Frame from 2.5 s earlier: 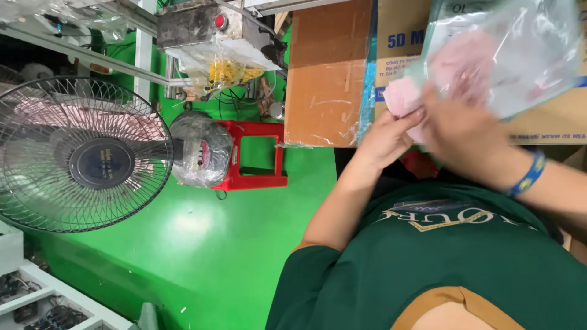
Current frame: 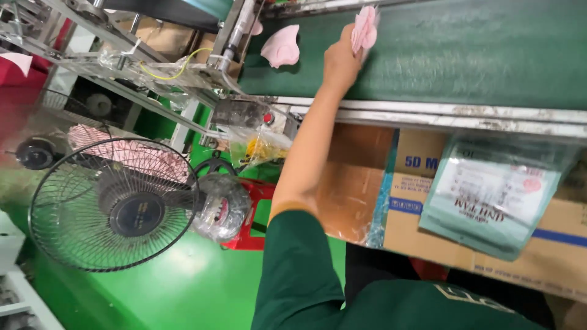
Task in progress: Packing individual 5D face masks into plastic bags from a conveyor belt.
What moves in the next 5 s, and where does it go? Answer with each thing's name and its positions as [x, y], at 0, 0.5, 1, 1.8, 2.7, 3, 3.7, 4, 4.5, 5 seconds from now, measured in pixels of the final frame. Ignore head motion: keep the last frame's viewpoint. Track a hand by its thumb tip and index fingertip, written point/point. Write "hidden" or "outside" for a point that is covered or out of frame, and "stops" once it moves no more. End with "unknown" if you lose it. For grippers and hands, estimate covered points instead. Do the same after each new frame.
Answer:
stack of pink face masks: [365, 30] [420, 229] [378, 236] [400, 221] [449, 306] [452, 302] [431, 224] [452, 255] [453, 310] [461, 320]
teal and clear plastic mask bag: [491, 192] [491, 192] [491, 192] [491, 192] [473, 203] [471, 200] [481, 224] [450, 254] [450, 293] [461, 302]
left hand: [359, 50]/[356, 29] [398, 267]/[379, 213] [376, 241]/[366, 207] [380, 237]/[374, 206] [426, 294]/[442, 284] [429, 292]/[449, 282] [411, 244]/[417, 229] [414, 252]/[427, 237] [432, 312]/[439, 301] [438, 294]/[426, 286]

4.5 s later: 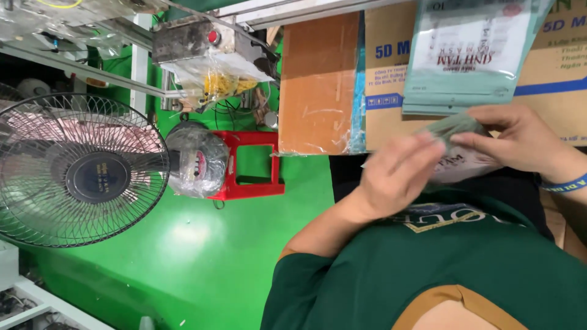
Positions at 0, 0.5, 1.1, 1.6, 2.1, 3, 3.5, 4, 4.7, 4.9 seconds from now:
stack of pink face masks: [459, 163] [468, 171] [492, 161] hidden hidden hidden hidden hidden hidden hidden
teal and clear plastic mask bag: [454, 149] [466, 156] [484, 148] hidden hidden hidden hidden hidden hidden hidden
stack of pink face masks: hidden hidden hidden outside outside [392, 122] [386, 144] [421, 132] [461, 174] [467, 174]
teal and clear plastic mask bag: [470, 50] [470, 50] [470, 50] [470, 50] [470, 50] [470, 50] [470, 50] [470, 50] [518, 55] [525, 59]
left hand: [439, 162]/[446, 146] [443, 150]/[429, 146] [444, 150]/[427, 146] [372, 76]/[371, 64] outside [383, 148]/[345, 78] [386, 150]/[379, 112] [386, 172]/[380, 119] [434, 170]/[450, 152] [435, 172]/[454, 156]
right hand: [461, 143]/[451, 133] [485, 139]/[476, 134] [506, 124]/[497, 115] unknown

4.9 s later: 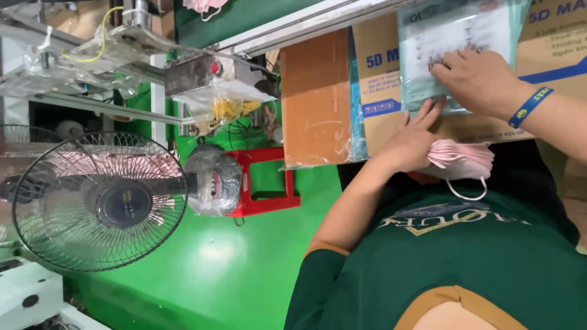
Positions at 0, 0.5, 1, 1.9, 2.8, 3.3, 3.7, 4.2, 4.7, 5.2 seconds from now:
stack of pink face masks: [459, 159] [403, 124] [415, 97] [432, 177] [467, 155] hidden hidden hidden hidden hidden
teal and clear plastic mask bag: [457, 48] [489, 59] [448, 76] [433, 165] [451, 153] hidden hidden hidden hidden hidden
stack of pink face masks: [205, 6] [205, 6] [205, 6] [205, 6] [205, 6] [205, 6] outside outside [362, 65] [359, 129]
left hand: [434, 162]/[451, 145] [397, 127]/[397, 113] [404, 121]/[402, 106] [408, 154]/[399, 151] [395, 153]/[393, 146] [349, 101]/[342, 89] outside outside [386, 88]/[377, 69] [365, 137]/[354, 103]
right hand: [449, 86]/[443, 78] [445, 103]/[434, 92] [417, 132]/[407, 105] [430, 149]/[424, 144] [483, 156]/[469, 124] unknown

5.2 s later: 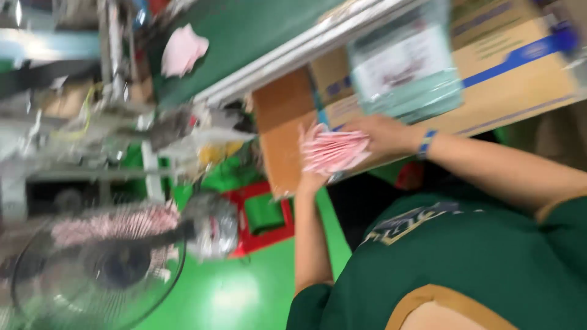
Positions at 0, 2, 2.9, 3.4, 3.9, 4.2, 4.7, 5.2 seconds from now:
stack of pink face masks: [334, 149] [321, 95] [339, 152] [325, 152] [410, 168] [333, 164] [370, 109] [371, 128]
teal and clear plastic mask bag: [404, 72] [404, 72] [404, 72] [404, 72] [399, 70] [376, 85] [395, 90] [399, 160]
left hand: [339, 157]/[321, 129] [316, 125]/[307, 116] [335, 156]/[330, 147] [331, 161]/[330, 153] [404, 162]/[417, 146] [358, 153]/[361, 138] [387, 140]/[385, 128] [404, 163]/[406, 152]
right hand: [354, 151]/[340, 134] outside [350, 168]/[340, 151] [413, 114]/[401, 98] [408, 98]/[399, 89] [378, 115]/[369, 109] [378, 143]/[365, 118] [417, 155]/[398, 141]

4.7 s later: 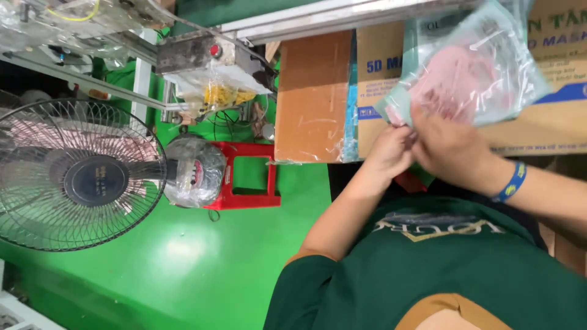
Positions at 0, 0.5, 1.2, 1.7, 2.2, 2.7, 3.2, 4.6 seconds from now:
stack of pink face masks: [451, 84] [462, 112] [484, 169] hidden hidden hidden hidden hidden
teal and clear plastic mask bag: [468, 75] [438, 157] [483, 155] hidden hidden hidden hidden hidden
stack of pink face masks: outside outside hidden hidden outside [382, 38] [360, 138] [464, 152]
teal and clear plastic mask bag: [431, 32] [431, 32] [431, 32] [431, 32] [431, 32] [431, 32] [431, 32] [475, 42]
left hand: [417, 133]/[419, 120] [442, 163]/[448, 151] [438, 157]/[426, 149] [376, 59]/[366, 17] outside [381, 83]/[345, 37] [354, 131]/[346, 107] [445, 152]/[453, 139]
right hand: [421, 131]/[420, 98] [464, 157]/[448, 136] [519, 131]/[505, 124] unknown

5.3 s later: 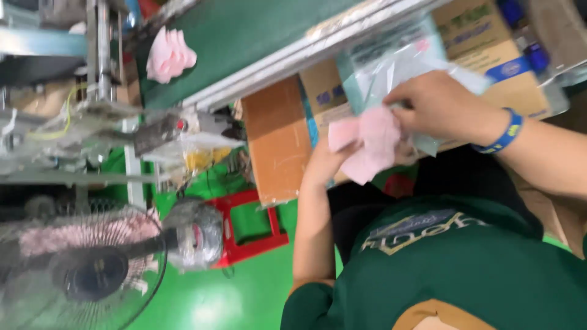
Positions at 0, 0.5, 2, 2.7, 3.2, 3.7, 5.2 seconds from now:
stack of pink face masks: [369, 142] [371, 143] [420, 179] [436, 180] hidden hidden hidden
teal and clear plastic mask bag: [417, 78] [429, 87] [408, 172] [417, 170] [418, 57] outside hidden
stack of pink face masks: [170, 55] [170, 55] hidden hidden hidden [230, 12] [320, 175]
left hand: [361, 145]/[358, 126] [368, 144]/[364, 133] [386, 174]/[375, 173] [381, 189]/[366, 169] [321, 150]/[321, 160] [253, 43]/outside [337, 187]/[304, 155]
right hand: [399, 110]/[389, 101] [385, 125]/[374, 105] [422, 151]/[412, 148] [440, 138]/[430, 139] unknown

